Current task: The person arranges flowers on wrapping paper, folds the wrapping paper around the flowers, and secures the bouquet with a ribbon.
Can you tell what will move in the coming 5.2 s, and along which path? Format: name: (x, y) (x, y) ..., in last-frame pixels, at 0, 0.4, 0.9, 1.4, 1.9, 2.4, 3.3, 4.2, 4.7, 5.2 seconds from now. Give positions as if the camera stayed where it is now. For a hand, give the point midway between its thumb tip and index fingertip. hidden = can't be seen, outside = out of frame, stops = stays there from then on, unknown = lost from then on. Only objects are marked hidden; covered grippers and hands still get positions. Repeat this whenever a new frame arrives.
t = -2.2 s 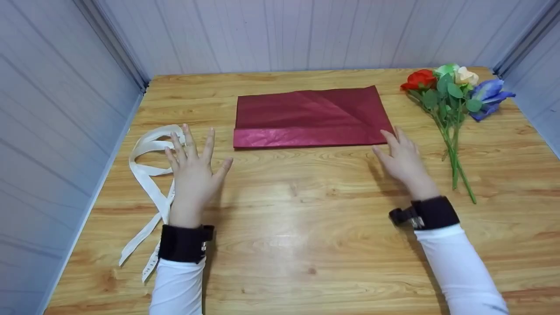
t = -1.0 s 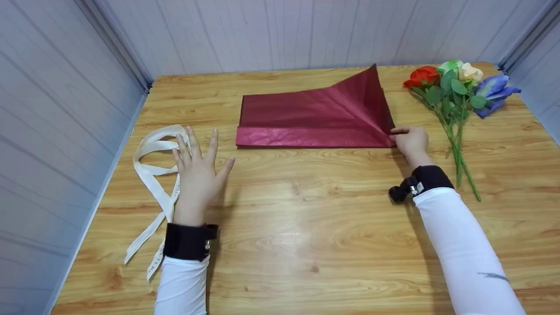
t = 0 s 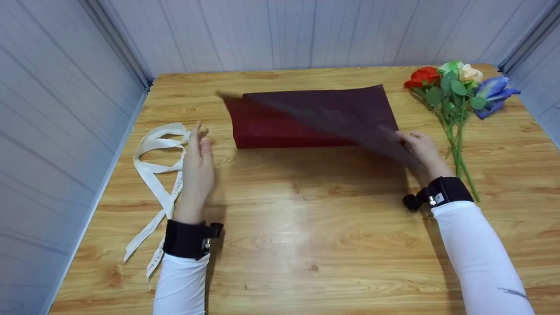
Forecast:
burgundy wrapping paper: (319, 129) (317, 146) (317, 151) (313, 153) (310, 154) (315, 148) (323, 140) stops
cream rose: (464, 99) (464, 99) (464, 99) (464, 99) (464, 99) (464, 99) (464, 99) (464, 99) (464, 99) (461, 77)
left hand: (202, 128) (218, 144) (232, 168) (267, 183) (280, 203) (273, 175) unknown

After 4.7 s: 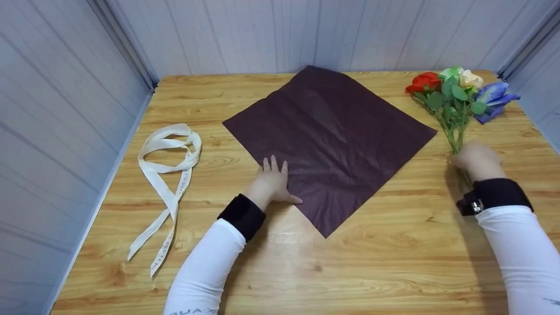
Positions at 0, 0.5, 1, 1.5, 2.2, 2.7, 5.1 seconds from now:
cream rose: (465, 104) (462, 83) (459, 60) (322, 95) (312, 105) (320, 103) (317, 105)
red rose: (440, 117) (440, 117) (440, 117) (440, 117) (440, 117) (440, 117) (414, 92)

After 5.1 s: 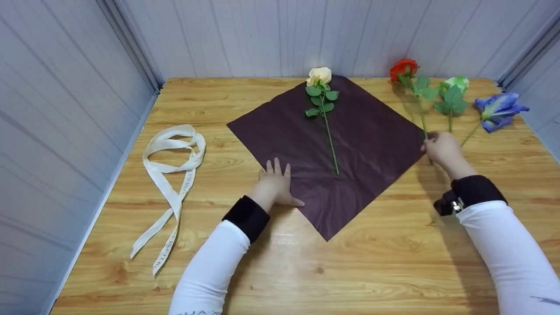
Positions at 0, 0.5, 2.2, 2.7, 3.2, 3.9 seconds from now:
red rose: (417, 98) (353, 91) (341, 106) stops
light green rose: (452, 112) (452, 112) (452, 115) (444, 101) (382, 72) (333, 93)
right hand: (423, 135) (352, 137) (444, 163) (438, 145) (380, 128) (332, 144)

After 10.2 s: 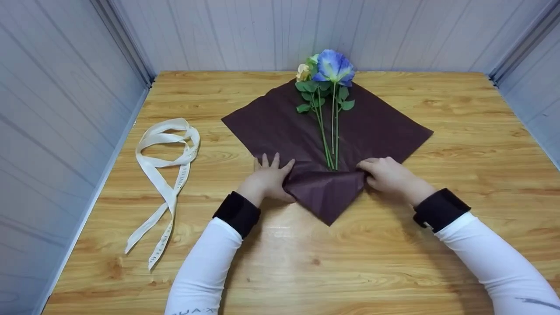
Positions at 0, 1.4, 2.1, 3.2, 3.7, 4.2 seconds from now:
left hand: (292, 178) (292, 166) (310, 181) (299, 186) (299, 188) unknown
right hand: (359, 170) (368, 161) (309, 180) (294, 184) (314, 181) (339, 180)

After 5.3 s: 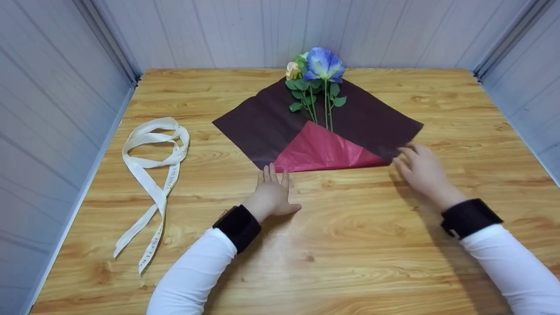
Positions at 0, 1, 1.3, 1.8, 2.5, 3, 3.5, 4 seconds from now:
burgundy wrapping paper: (318, 130) (318, 130) (319, 131) (321, 128) (312, 131) (312, 132) (314, 130) (329, 125)
right hand: (389, 155) (314, 162) (314, 162) (319, 152) (315, 159) stops

